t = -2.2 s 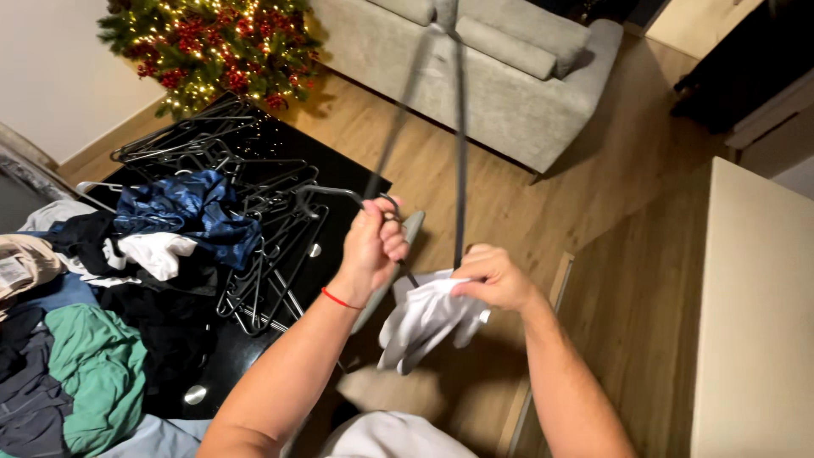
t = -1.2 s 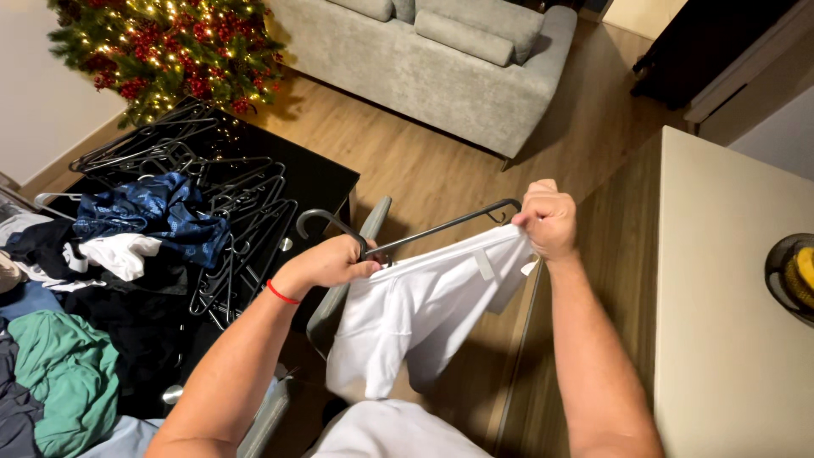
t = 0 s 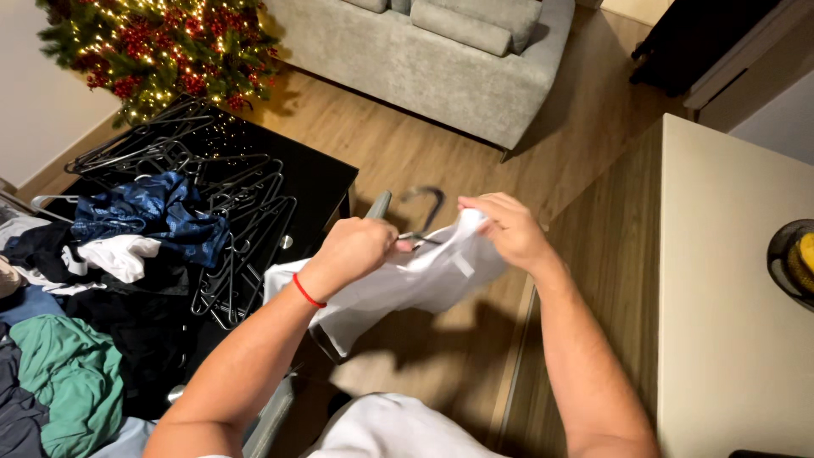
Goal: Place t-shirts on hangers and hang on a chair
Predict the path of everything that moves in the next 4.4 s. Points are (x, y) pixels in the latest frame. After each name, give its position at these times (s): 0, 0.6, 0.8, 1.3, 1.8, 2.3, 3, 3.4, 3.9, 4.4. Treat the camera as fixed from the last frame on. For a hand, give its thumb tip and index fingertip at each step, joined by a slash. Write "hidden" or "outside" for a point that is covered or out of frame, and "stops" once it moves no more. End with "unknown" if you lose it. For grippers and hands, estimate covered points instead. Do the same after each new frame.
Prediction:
white t-shirt: (394, 286) (414, 282) (408, 268) (428, 265) (411, 276) (343, 272) outside outside outside outside
black plastic hanger: (417, 237) (447, 216) (442, 217) (469, 196) (429, 202) (289, 198) outside outside outside outside
left hand: (398, 242)/(377, 251) (352, 223)/(350, 226) (351, 190)/(345, 190) (366, 224)/(347, 232) (337, 215)/(326, 203) (216, 264)/(204, 284) outside outside outside outside
right hand: (484, 220)/(471, 209) (513, 227)/(525, 245) (509, 231)/(523, 246) (527, 245)/(531, 200) (497, 233)/(509, 239) (416, 227)/(428, 176) (135, 385)/(112, 366) outside outside outside

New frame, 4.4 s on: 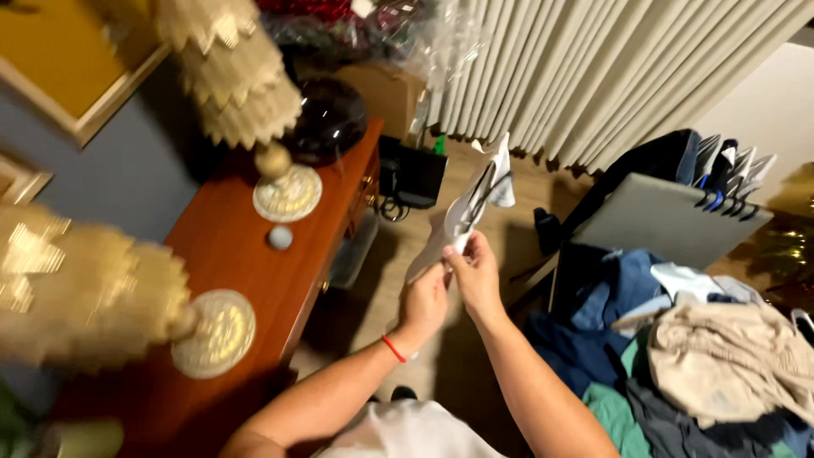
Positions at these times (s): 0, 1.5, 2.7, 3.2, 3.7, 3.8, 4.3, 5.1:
white t-shirt: (460, 219) (620, 72) (672, 53) (650, 53) (630, 100) (630, 112) (632, 167) (631, 196)
black plastic hanger: (476, 198) (650, 54) (718, 45) (705, 65) (666, 132) (670, 147) (662, 202) (647, 230)
left hand: (439, 279)/(448, 273) outside outside outside (683, 47)/(675, 47) (683, 67)/(675, 65) (675, 139)/(671, 137) (665, 177)/(659, 176)
right hand: (447, 251)/(457, 232) (697, 55)/(698, 55) (737, 45)/(731, 50) (705, 75)/(702, 80) (704, 114)/(720, 113) (714, 128)/(732, 123) (702, 199)/(711, 197) (694, 226)/(697, 227)

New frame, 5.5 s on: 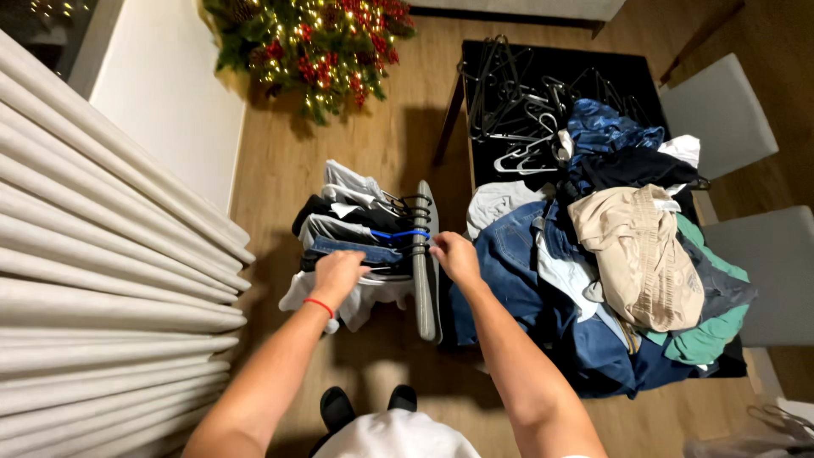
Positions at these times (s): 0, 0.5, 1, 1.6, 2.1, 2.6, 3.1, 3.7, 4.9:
black plastic hanger: (397, 274) (383, 253) stops
dark gray garment: (720, 286) (720, 286) (720, 286) (720, 286) (720, 286) (720, 286) (720, 286) (709, 257) (751, 249)
green t-shirt: (707, 328) (707, 328) (707, 328) (707, 328) (707, 328) (707, 328) (707, 328) (707, 328) (739, 266)
left hand: (367, 271)/(362, 263) (411, 354)/(414, 353) (328, 390)/(321, 392) (443, 403)/(424, 400) (529, 430)/(508, 434) (733, 335)/(730, 320) (742, 303)/(707, 253) (730, 260)/(711, 245) (813, 293)/(783, 241)
right hand: (431, 250)/(435, 243) (453, 366)/(451, 364) outside outside outside (731, 361)/(729, 351) (714, 284)/(717, 274) (714, 295)/(722, 272) (769, 282)/(795, 250)

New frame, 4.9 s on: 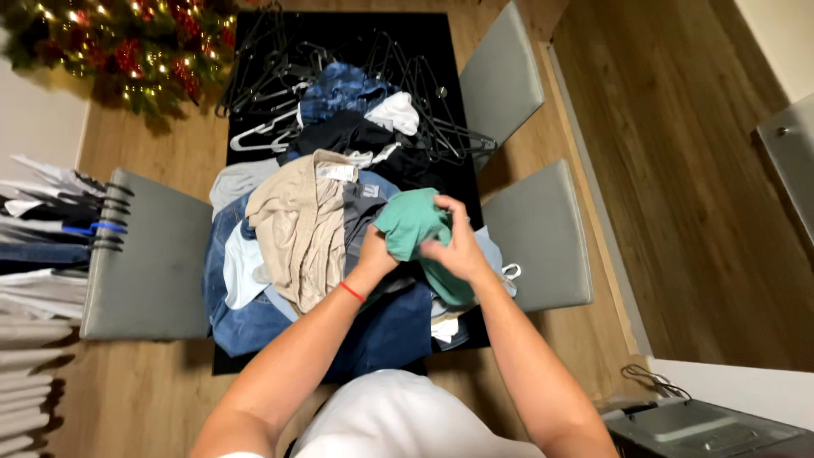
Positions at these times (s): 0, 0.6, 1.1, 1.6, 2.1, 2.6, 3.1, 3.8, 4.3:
dark gray garment: (362, 210) (370, 242) (371, 296) (371, 296) (383, 286) (302, 180) (346, 229) (283, 196) (298, 229)
green t-shirt: (417, 229) (432, 191) (390, 163) (307, 178) (339, 223) (290, 122) (314, 184) (287, 158) (284, 188)
beige shorts: (299, 229) (299, 229) (299, 229) (299, 229) (299, 229) (303, 240) (283, 269) stops
dark blue pants: (388, 324) (388, 324) (388, 324) (388, 324) (388, 324) (388, 324) (388, 324) (361, 260) (351, 231)
left hand: (432, 251)/(405, 197) (384, 232)/(331, 175) (361, 173)/(344, 135) (294, 206)/(257, 160) (360, 284)/(374, 249) (294, 179)/(273, 158) (344, 256)/(337, 201) (300, 217)/(275, 191) (298, 241)/(293, 200)
right hand: (421, 244)/(443, 206) (442, 230)/(448, 166) (443, 200)/(456, 138) (365, 280)/(374, 236) (408, 284)/(401, 261) (399, 275)/(413, 237) (371, 224)/(360, 210) (388, 270)/(398, 258) (330, 237)/(331, 234)

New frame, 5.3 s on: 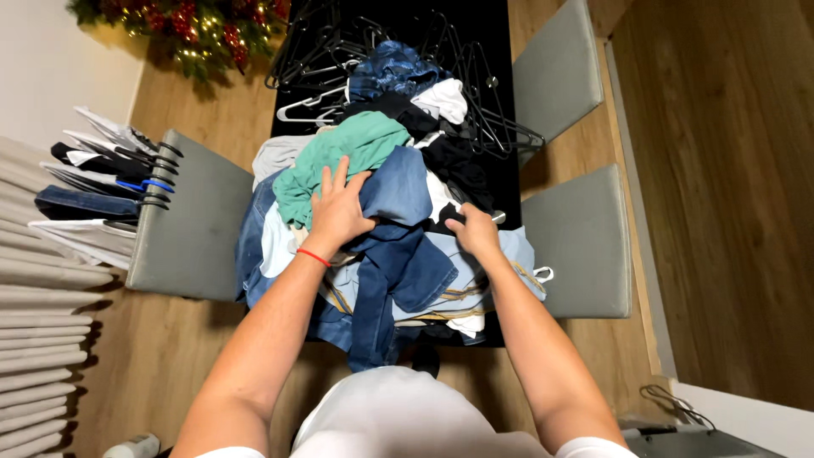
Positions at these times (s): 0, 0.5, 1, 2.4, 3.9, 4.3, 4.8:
dark blue pants: (397, 242) (387, 236) (403, 267) (351, 288) stops
black t-shirt: (458, 184) (490, 194) (531, 154) (511, 186) (1, 429) outside outside
left hand: (376, 225)/(366, 174) (356, 217)/(355, 178) (395, 247)/(395, 210) (506, 230)/(503, 197) outside outside outside
right hand: (446, 223)/(460, 218) (532, 148)/(544, 159) (635, 56)/(634, 90) (549, 186)/(556, 157) (37, 335)/(44, 285) (4, 344)/(20, 337) outside

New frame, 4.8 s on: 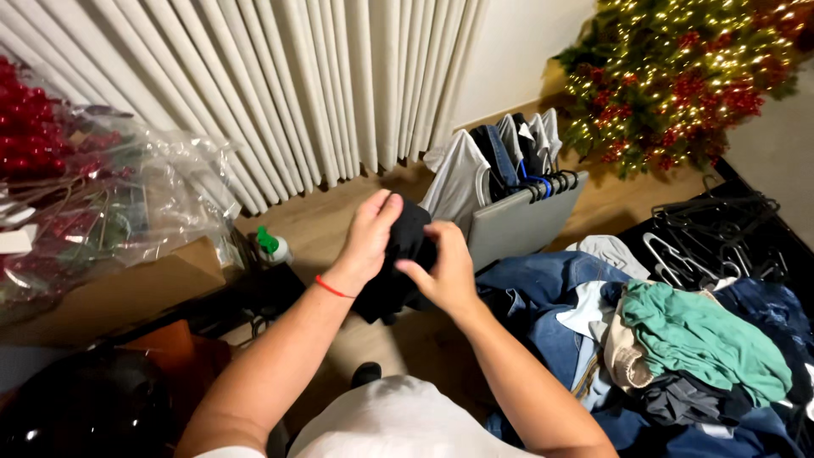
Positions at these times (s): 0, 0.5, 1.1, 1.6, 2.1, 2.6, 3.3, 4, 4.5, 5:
black t-shirt: (397, 261) (379, 271) (385, 249) (390, 276) (416, 275) (407, 268) (418, 280) (406, 273) (411, 273) (388, 267)
left hand: (395, 194)/(399, 200) (372, 181)/(375, 196) (367, 181)/(370, 197) (362, 182)/(367, 194) (393, 238)/(393, 236) (407, 233)/(398, 229) (404, 254)/(397, 255) (391, 251)/(387, 251) (400, 254)/(399, 243) (376, 246)/(388, 239)
right hand: (410, 247)/(433, 226) (428, 205)/(425, 214) (395, 242)/(405, 239) (406, 249)/(411, 237) (409, 233)/(417, 226) (424, 248)/(436, 233) (447, 246)/(437, 234) (430, 241)/(429, 232) (446, 240)/(433, 222) (420, 251)/(418, 238)

